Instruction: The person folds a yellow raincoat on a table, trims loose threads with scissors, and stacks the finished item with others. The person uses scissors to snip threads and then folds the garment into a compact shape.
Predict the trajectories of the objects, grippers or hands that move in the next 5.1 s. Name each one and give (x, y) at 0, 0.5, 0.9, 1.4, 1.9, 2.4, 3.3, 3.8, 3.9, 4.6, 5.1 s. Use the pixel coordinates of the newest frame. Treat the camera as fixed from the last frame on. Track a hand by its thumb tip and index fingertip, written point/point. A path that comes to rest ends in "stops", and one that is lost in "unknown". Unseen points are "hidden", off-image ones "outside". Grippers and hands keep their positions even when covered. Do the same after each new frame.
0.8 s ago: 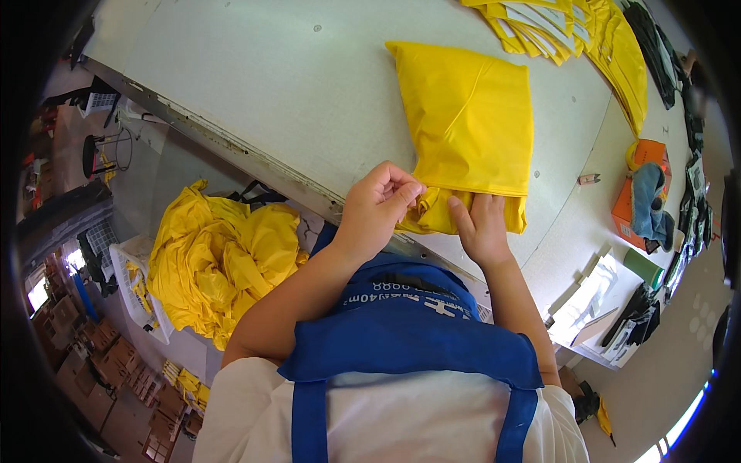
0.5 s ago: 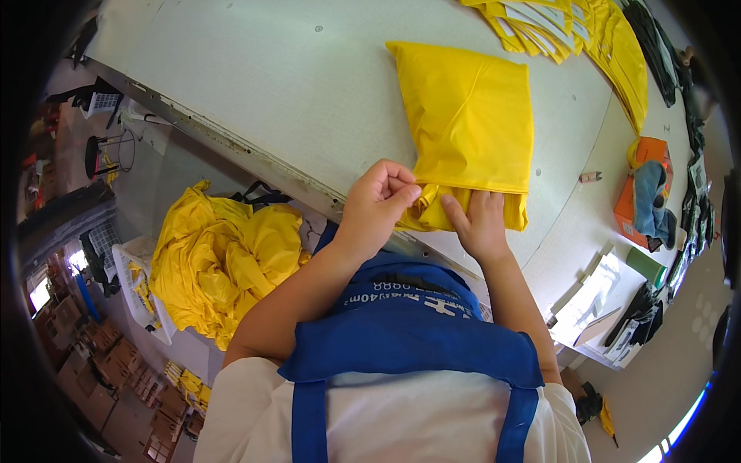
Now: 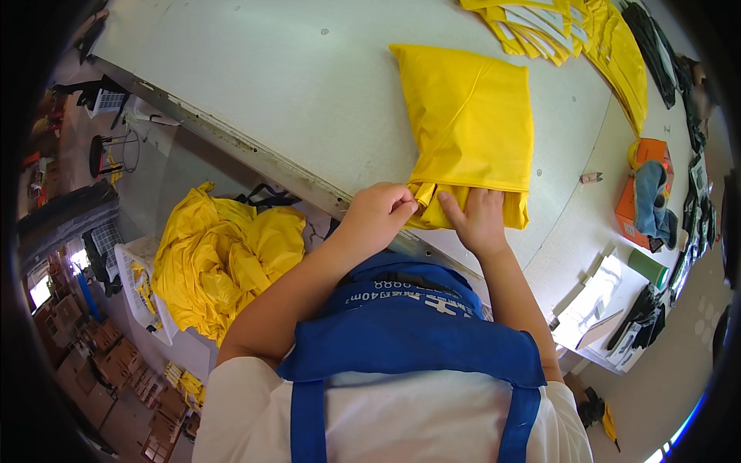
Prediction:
yellow pouch with folded raincoat: (468, 132) (468, 133) (467, 134) (466, 132) (464, 132) (456, 123) (452, 195) (459, 202) (463, 204) (471, 217) (473, 217)
left hand: (412, 206)/(409, 207) (423, 206)/(422, 214) (398, 247)/(395, 259) (402, 200)/(377, 156) (437, 203)/(430, 162) (389, 175)/(389, 127) (421, 164)/(410, 148) (433, 183)/(426, 161) (433, 177)/(430, 164) (444, 191)/(448, 182) (436, 176)/(432, 169)
right hand: (440, 197)/(468, 165) (437, 190)/(455, 169) (441, 186)/(455, 170) (447, 196)/(460, 168) (469, 162)/(478, 133) (425, 200)/(439, 162) (453, 148)/(456, 106) (466, 164)/(464, 120) (476, 171)/(472, 126) (486, 193)/(479, 156) (493, 161)/(484, 141)

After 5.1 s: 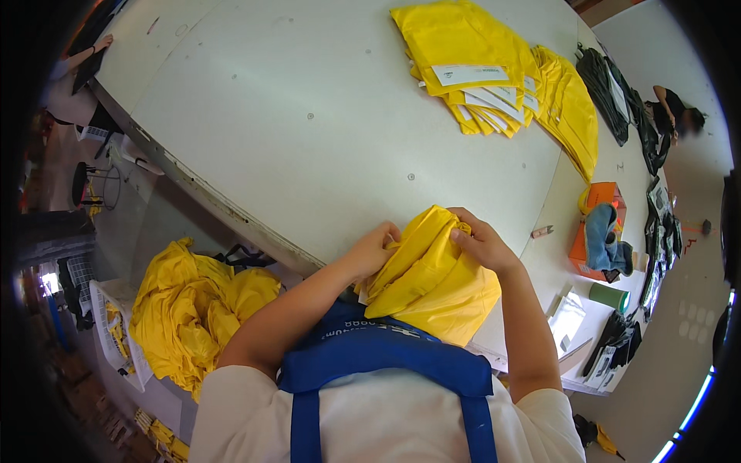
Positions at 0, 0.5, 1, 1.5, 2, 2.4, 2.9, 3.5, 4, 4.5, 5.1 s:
yellow pouch with folded raincoat: (435, 280) (432, 278) (432, 263) (449, 259) (449, 253) (446, 249) (446, 239) (449, 246) (445, 244) (436, 237) (467, 264)
left hand: (403, 248)/(400, 242) (400, 227)/(398, 218) (377, 237)/(377, 231) (383, 268)/(389, 262) (386, 264)/(380, 254) (392, 249)/(388, 237) (409, 250)/(407, 238) (413, 242)/(408, 233) (396, 284)/(389, 283) (382, 289)/(377, 286) (426, 279)/(428, 243)
right hand: (449, 235)/(442, 218) (417, 232)/(423, 225) (436, 211)/(444, 202) (386, 301)/(387, 285) (394, 266)/(402, 238) (405, 270)/(414, 226) (411, 254)/(410, 218) (403, 303)/(398, 295) (407, 278)/(410, 272) (410, 214)/(415, 210) (432, 287)/(476, 266)

